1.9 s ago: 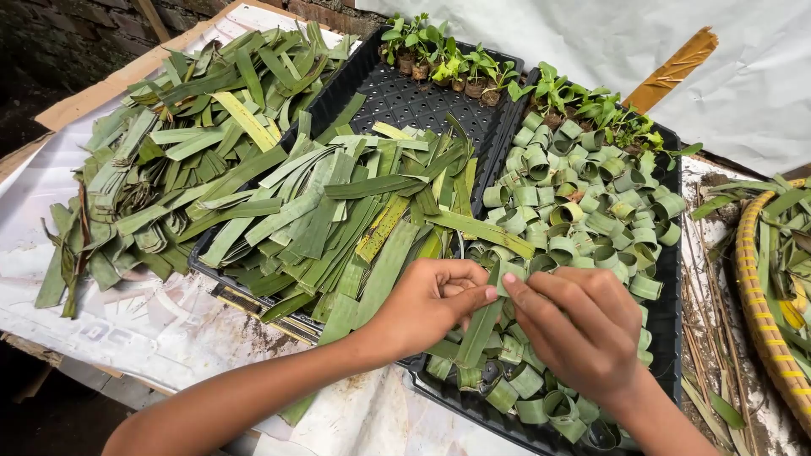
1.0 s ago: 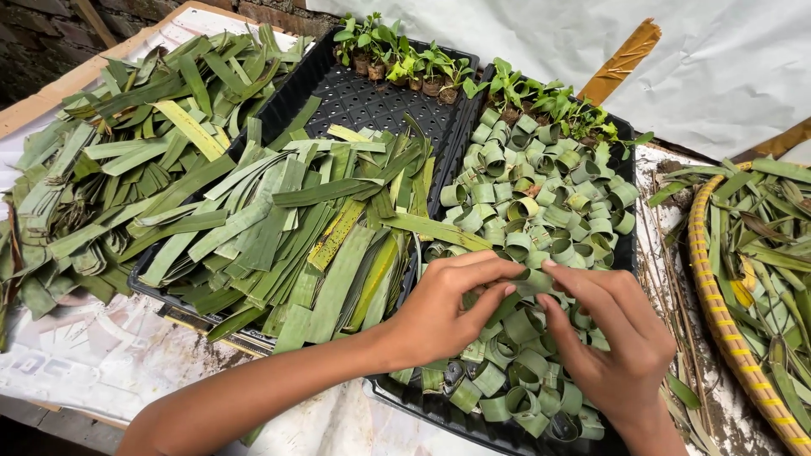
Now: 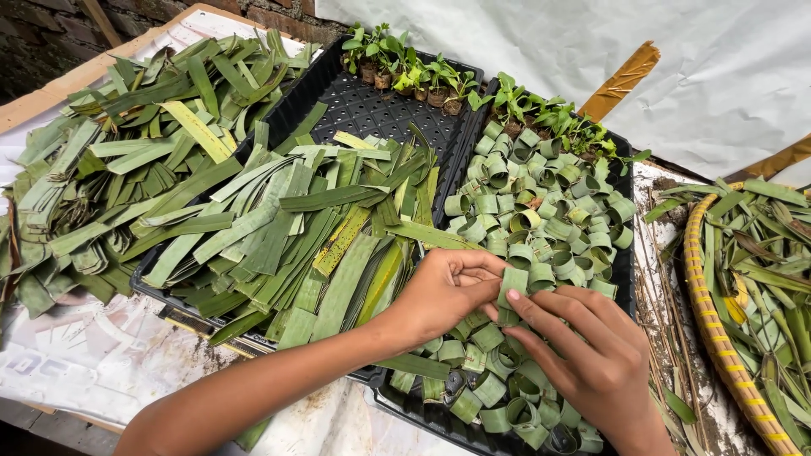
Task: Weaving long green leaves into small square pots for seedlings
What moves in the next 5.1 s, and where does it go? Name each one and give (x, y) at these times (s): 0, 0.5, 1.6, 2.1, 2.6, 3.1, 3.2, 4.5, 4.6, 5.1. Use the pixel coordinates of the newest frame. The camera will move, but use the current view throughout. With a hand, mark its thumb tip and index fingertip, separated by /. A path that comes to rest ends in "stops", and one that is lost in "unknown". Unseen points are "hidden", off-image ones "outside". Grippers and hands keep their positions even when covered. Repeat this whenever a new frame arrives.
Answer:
green leaf strip for a ring pot: (512, 289) (535, 302) (521, 277) (523, 284) (523, 282) (521, 293) (523, 296) (515, 306) (513, 308) (516, 313)
thin brown pinning stick: hidden hidden hidden (528, 299) (527, 301) (530, 310) (530, 310) (527, 315) (523, 318) hidden
left hand: (508, 286)/(520, 283) (524, 304)/(526, 308) (513, 284)/(516, 280) (516, 292)/(521, 283) (515, 296)/(516, 283) (523, 318)/(523, 310) (522, 321)/(520, 315) (511, 304)/(513, 305) stops
right hand: (510, 330)/(514, 295) (530, 322)/(542, 324) (526, 318)/(538, 308) (538, 316)/(530, 309) (531, 317)/(526, 304) (532, 325)/(530, 316) (534, 330)/(531, 316) (534, 325)/(525, 325) (533, 325)/(524, 326) (537, 333)/(527, 332)

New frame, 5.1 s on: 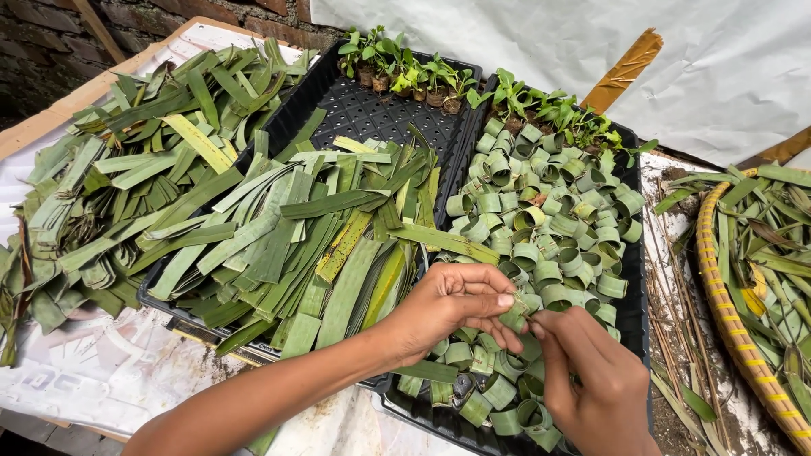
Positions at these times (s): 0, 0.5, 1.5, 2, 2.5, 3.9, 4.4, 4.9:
green leaf strip for a ring pot: (521, 310) (516, 303) (524, 300) (527, 309) (524, 309) (552, 329) (534, 302) (538, 295)
thin brown pinning stick: hidden hidden (532, 313) (528, 320) (525, 327) hidden hidden (580, 313)
left hand: (518, 306)/(516, 308) (511, 296)/(514, 298) (523, 317)/(526, 301) (525, 328)/(524, 325) (522, 328)/(515, 330) (547, 343)/(552, 342) (534, 315)/(528, 315) (531, 305)/(537, 299)
right hand: (543, 330)/(533, 329) (535, 338)/(534, 309) (543, 323)/(538, 320) (539, 331)/(535, 336) (532, 334)/(526, 334) (581, 337)/(580, 333) (558, 335)/(553, 327) (556, 320)/(552, 316)

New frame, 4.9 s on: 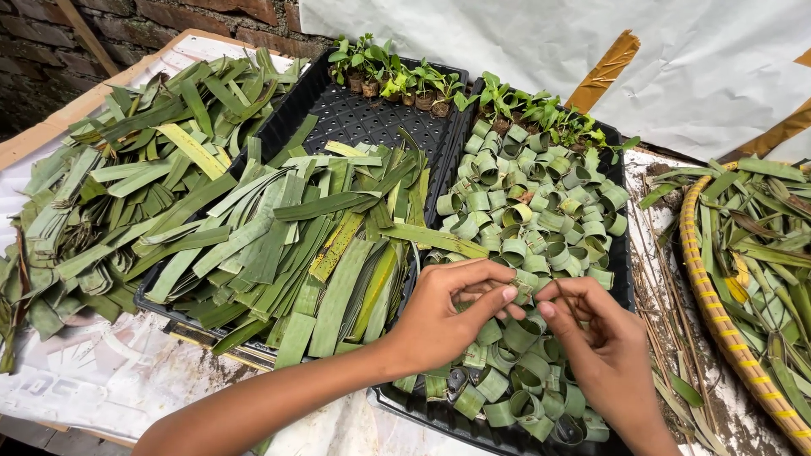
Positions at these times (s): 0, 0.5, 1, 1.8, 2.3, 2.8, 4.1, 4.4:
thin brown pinning stick: (565, 301) (588, 291) (518, 256) (421, 247) (413, 243) (405, 240) hidden hidden
pale gray-green leaf strip: (337, 296) (337, 296) (337, 296) (337, 296) hidden hidden (381, 281) (383, 276)
left hand: (517, 294)/(523, 289) (491, 274)/(511, 254) (399, 243)/(427, 224) (352, 239)/(365, 222) (347, 293)/(359, 277) (350, 295)/(362, 280) (380, 287)/(379, 276) (385, 282)/(387, 275)
right hand: (543, 310)/(538, 306) (552, 293)/(553, 298) (511, 265)/(512, 260) (422, 259)/(425, 253) (406, 263)/(405, 239) (407, 261)/(410, 243) (416, 256)/(401, 237) (413, 246)/(407, 237)

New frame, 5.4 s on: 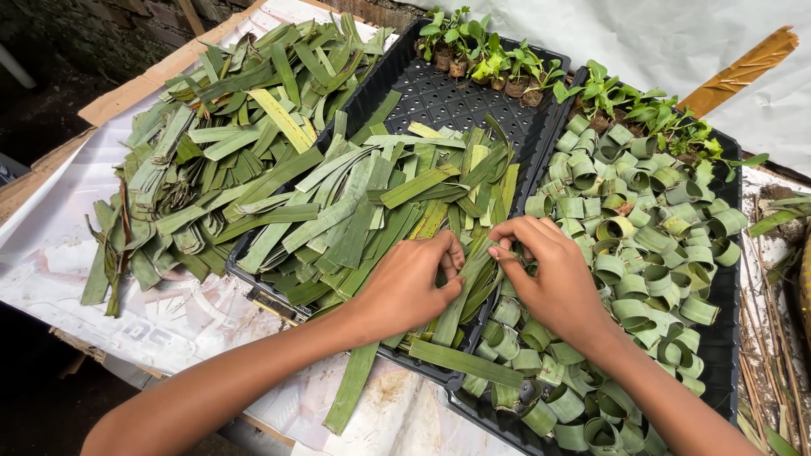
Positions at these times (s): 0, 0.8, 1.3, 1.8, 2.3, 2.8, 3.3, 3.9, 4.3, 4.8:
thin brown pinning stick: (502, 247) hidden hidden (517, 210) (399, 411) (446, 407) (489, 404) (617, 373) (739, 343) (698, 372)
yellow-green leaf strip with orange spots: (448, 280) (448, 280) (451, 293) (461, 251) (433, 194) (418, 153) (438, 188) (410, 214) (593, 352) (665, 365)
pale gray-green leaf strip: (466, 285) (500, 229) (456, 261) (417, 288) stops
long green leaf strip: (355, 377) (355, 377) (355, 377) (355, 377) (361, 380) hidden hidden hidden (430, 218) (430, 218)
dark green leaf strip: (465, 362) (465, 362) (465, 362) (465, 362) (465, 362) (465, 362) (458, 363) (478, 282) (521, 281) (521, 281)
left hand: (457, 288)/(453, 279) (460, 289)/(476, 258) (466, 264)/(458, 260) (473, 206)/(489, 174) (448, 148)/(451, 156) (418, 121)/(424, 122) (445, 152)/(449, 163) (408, 164)/(410, 149) (622, 327)/(607, 330) (640, 334)/(650, 339)
right hand: (495, 248)/(488, 241) (551, 201)/(546, 199) (512, 207)/(505, 184) (510, 221)/(508, 201) (372, 363)/(366, 358) (456, 268)/(452, 253) (466, 381)/(463, 356) (507, 309)/(476, 277) (637, 303)/(634, 277) (691, 325)/(687, 311)

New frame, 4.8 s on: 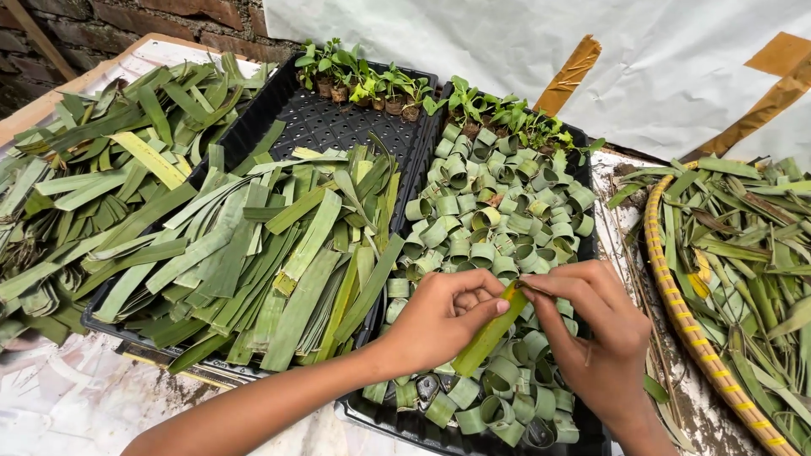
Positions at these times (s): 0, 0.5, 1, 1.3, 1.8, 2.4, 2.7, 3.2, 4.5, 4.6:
thin brown pinning stick: (537, 332) (517, 363) (564, 324) (515, 357) (516, 357) (534, 340) (557, 347) (553, 340) hidden hidden
yellow-green leaf strip with orange spots: (490, 329) (483, 314) (494, 272) (477, 284) (474, 267) (486, 277) (500, 273) (496, 277) (480, 260) (481, 261)
left hand: (505, 309)/(513, 312) (497, 292)/(505, 273) (483, 287)/(490, 287) (469, 269)/(484, 275) (467, 260)/(481, 247) (476, 282)/(488, 273) (471, 269)/(488, 257) (488, 293)/(492, 287) (470, 277)/(471, 268) (470, 279)/(470, 272)
right hand: (531, 291)/(526, 279) (509, 298)/(497, 274) (504, 269)/(509, 251) (485, 294)/(482, 272) (472, 309)/(467, 273) (480, 297)/(487, 288) (503, 290)/(511, 293) (501, 287)/(501, 290) (499, 294)/(495, 283) (499, 293)/(492, 289)

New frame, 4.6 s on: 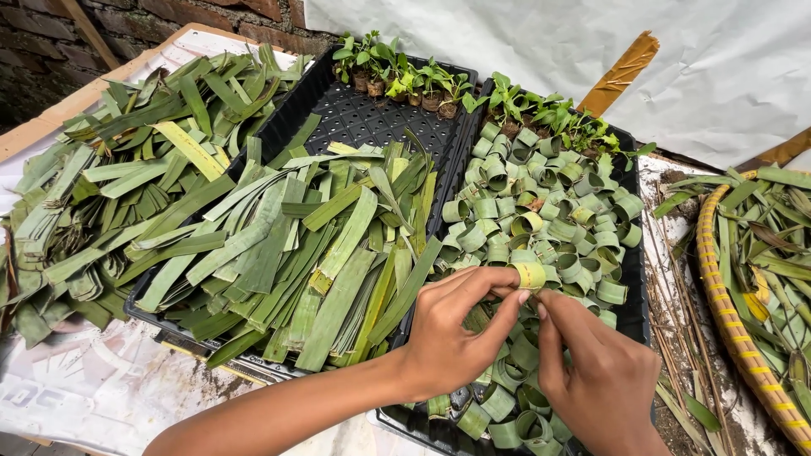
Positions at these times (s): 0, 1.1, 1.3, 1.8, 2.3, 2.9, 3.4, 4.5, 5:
thin brown pinning stick: hidden hidden hidden hidden hidden hidden hidden (596, 278) (354, 222)
yellow-green leaf strip with orange spots: (530, 275) (527, 284) (524, 288) (528, 297) (528, 308) (526, 299) (523, 282) (550, 278) (336, 207)
left hand: (522, 295)/(521, 287) (518, 283)/(525, 285) (517, 282)/(522, 290) (525, 290)/(534, 295) (524, 303)/(527, 306) (521, 290)/(526, 298) (521, 296)/(525, 294) (522, 295)/(526, 289) (327, 187)/(320, 152)
right hand: (545, 309)/(538, 303) (546, 304)/(545, 307) (544, 305)/(542, 309) (549, 314)/(546, 321) (569, 331)/(549, 339) (543, 311)/(548, 326) (540, 307)/(531, 304) (573, 297)/(573, 305) (349, 239)/(350, 251)

